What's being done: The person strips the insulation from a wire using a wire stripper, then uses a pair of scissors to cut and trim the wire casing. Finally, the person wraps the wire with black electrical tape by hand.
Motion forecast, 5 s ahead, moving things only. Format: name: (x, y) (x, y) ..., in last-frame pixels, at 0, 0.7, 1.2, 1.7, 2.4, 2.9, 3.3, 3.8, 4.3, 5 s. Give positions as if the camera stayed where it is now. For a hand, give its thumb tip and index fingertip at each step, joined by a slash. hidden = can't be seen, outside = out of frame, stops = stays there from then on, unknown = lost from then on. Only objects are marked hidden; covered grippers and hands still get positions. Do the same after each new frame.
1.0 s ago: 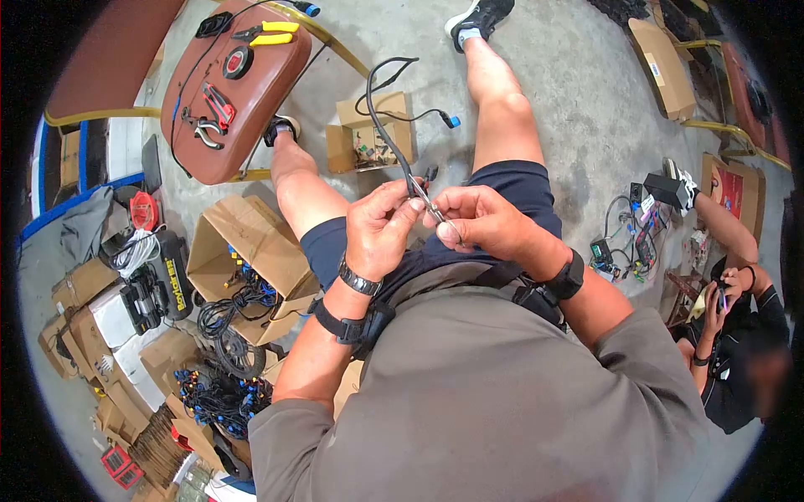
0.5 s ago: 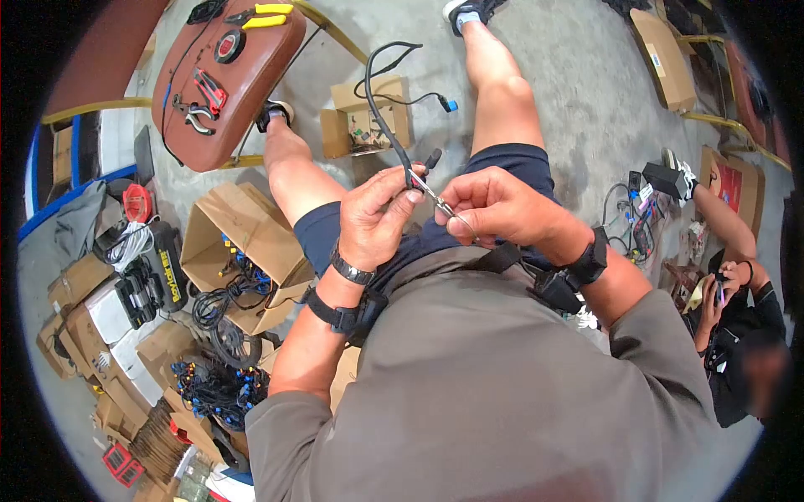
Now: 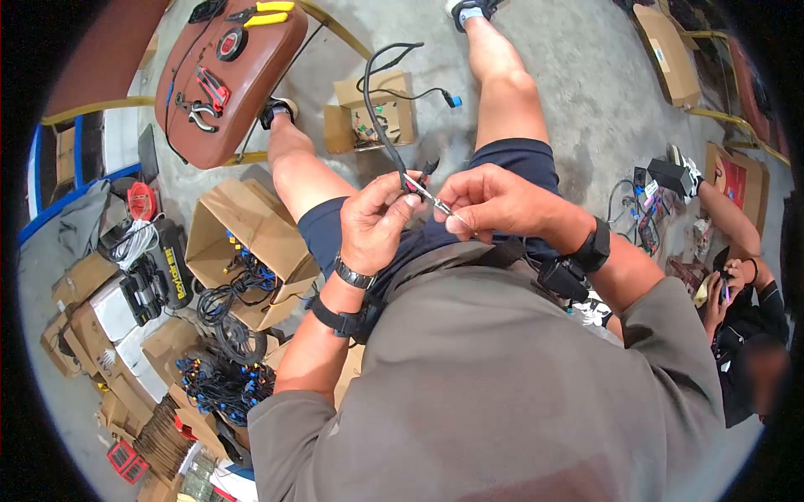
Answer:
black cable harness with connectors: (369, 108) (370, 111) (366, 108) (386, 115) (380, 117) (381, 138) (398, 146) (401, 145) (412, 143) (417, 136)
small metal scissors: (440, 206) (429, 210) (439, 209) (450, 226) (437, 192) (395, 129) (397, 130) (404, 140) (419, 144) (416, 128)
left hand: (415, 200)/(416, 177) (411, 198)/(415, 177) (407, 200)/(411, 178) (404, 209)/(414, 191) (401, 202)/(405, 187) (404, 218)/(413, 214) (396, 222)/(398, 217) (391, 226)/(397, 221) (408, 227)/(413, 218) (400, 223)/(403, 214)
right hand: (452, 225)/(442, 222) (435, 231)/(421, 218) (451, 228)/(437, 225) (464, 245)/(457, 247) (458, 214)/(454, 200) (387, 147)/(379, 137) (389, 154)/(384, 146) (397, 172)/(390, 157) (408, 172)/(397, 154) (411, 156)/(409, 147)

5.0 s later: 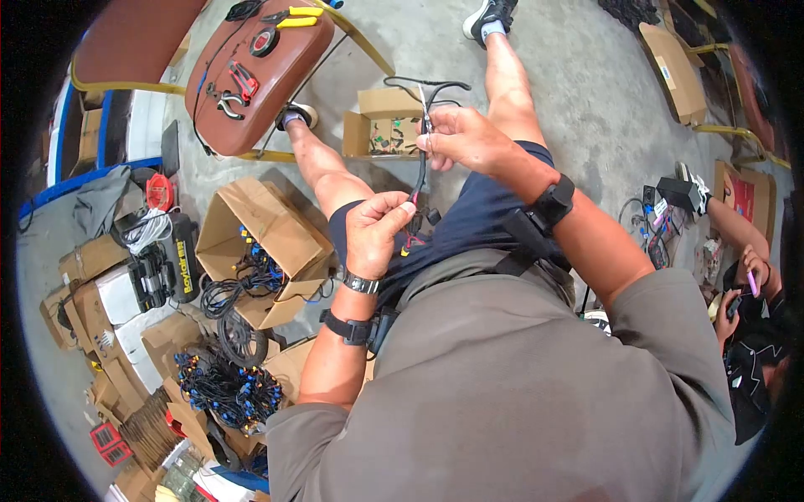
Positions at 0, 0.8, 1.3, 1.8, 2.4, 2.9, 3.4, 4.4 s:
black cable harness with connectors: (426, 125) (422, 131) (395, 126) (402, 123) (382, 124) (356, 119) stops
small metal scissors: (426, 119) (429, 195) (422, 210) (423, 202) (387, 132) (449, 203) (443, 209) (445, 209)
left hand: (406, 206)/(410, 199) (378, 200)/(388, 199) (378, 196)/(384, 189) (389, 194)/(395, 187) (422, 211)/(425, 192) (418, 191)/(415, 166) (422, 192)/(418, 167) (425, 198)/(420, 173)
right hand: (420, 143)/(419, 137) (442, 217)/(437, 194) (432, 236)/(428, 220) (427, 220)/(421, 221) (390, 154)/(381, 134) (454, 230)/(446, 210) (447, 230)/(445, 221) (453, 229)/(445, 221)

